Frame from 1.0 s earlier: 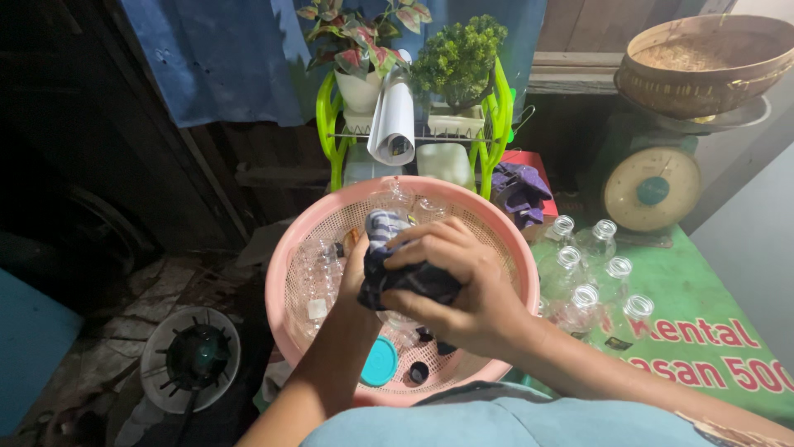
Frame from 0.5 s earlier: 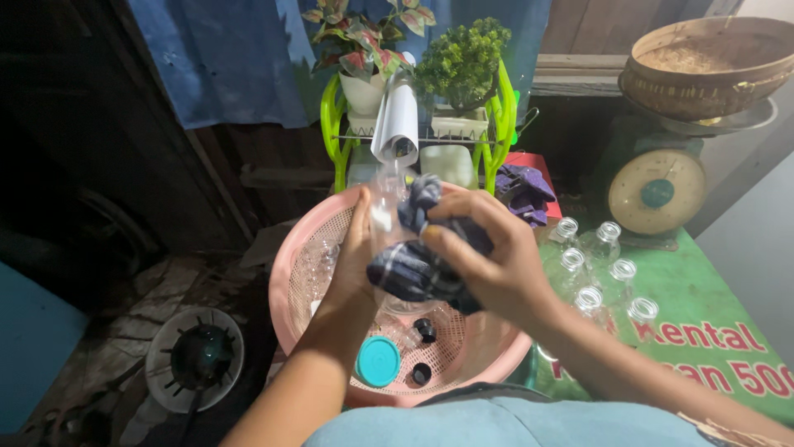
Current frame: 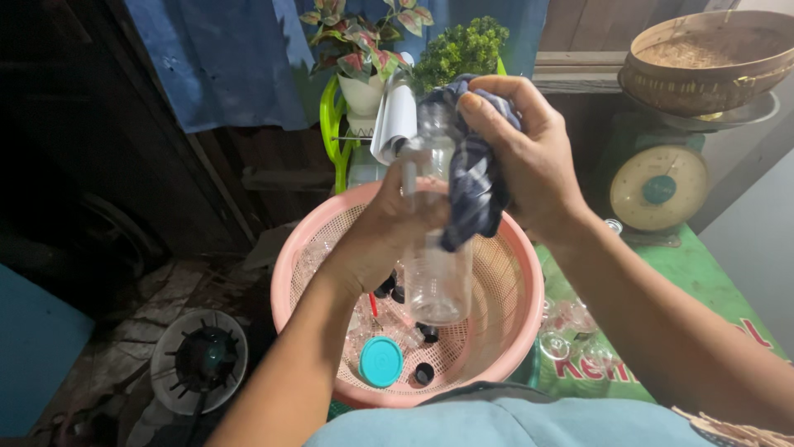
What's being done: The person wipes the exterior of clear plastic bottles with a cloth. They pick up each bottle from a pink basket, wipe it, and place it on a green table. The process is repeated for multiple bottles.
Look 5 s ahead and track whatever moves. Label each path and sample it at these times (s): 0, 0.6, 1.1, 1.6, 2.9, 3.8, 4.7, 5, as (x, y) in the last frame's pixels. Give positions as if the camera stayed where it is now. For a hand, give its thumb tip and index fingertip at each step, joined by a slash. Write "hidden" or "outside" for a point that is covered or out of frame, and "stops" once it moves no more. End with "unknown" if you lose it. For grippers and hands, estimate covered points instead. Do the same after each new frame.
clear plastic bottle: (437, 223) (433, 253) (425, 244) (434, 260) (425, 225) (431, 218) stops
dark blue plaid cloth: (474, 161) (484, 177) (472, 178) (473, 186) (467, 205) (475, 205) (484, 203) (463, 210)
left hand: (449, 204)/(439, 154) (467, 242)/(459, 177) (474, 226)/(429, 153) (461, 239)/(464, 182) (416, 162)/(432, 182) (412, 171)/(403, 177) (404, 159)/(394, 160) (421, 155)/(421, 169)
right hand: (469, 103)/(467, 90) (459, 148)/(450, 120) (443, 145)/(446, 121) (456, 149)/(453, 127) (428, 201)/(434, 160) (459, 152)/(452, 145) (472, 154)/(460, 157) (440, 181)/(454, 145)

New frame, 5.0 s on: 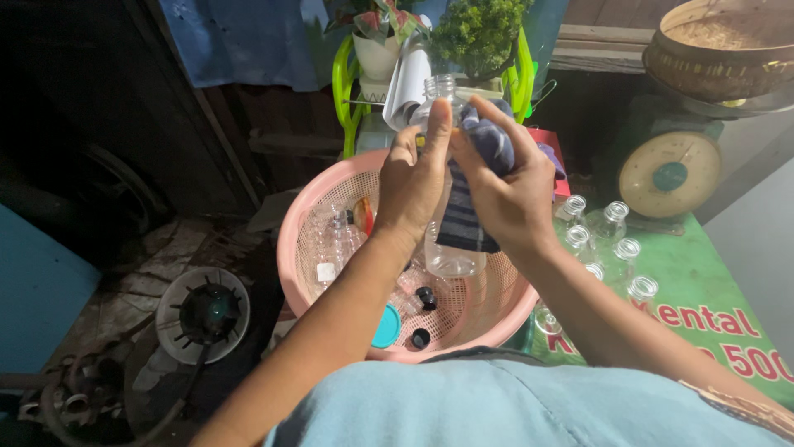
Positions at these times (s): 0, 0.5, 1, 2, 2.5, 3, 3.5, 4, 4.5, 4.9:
clear plastic bottle: (447, 186) (456, 197) (416, 186) (409, 158) (425, 186) (464, 206) (482, 209) (567, 166) (684, 142) (754, 171)
dark blue plaid cloth: (478, 174) (509, 172) (479, 194) (444, 215) (515, 173) (494, 197) (469, 149) (491, 151) (528, 159) (608, 168)
left hand: (439, 113)/(435, 132) (456, 127)/(452, 121) (378, 112)/(416, 141) (364, 124)/(411, 128) (406, 122)/(422, 129) (472, 145)/(489, 133) (528, 188)/(503, 143) (510, 143)/(505, 134) (528, 159)/(539, 142) (592, 190)/(625, 155)
right hand: (456, 142)/(473, 105) (500, 108)/(477, 112) (459, 144)/(451, 147) (439, 242)/(422, 187) (525, 119)/(516, 121) (507, 125)/(473, 143) (496, 125)/(498, 104) (601, 90)/(614, 66) (723, 103)/(754, 65) (790, 133)/outside

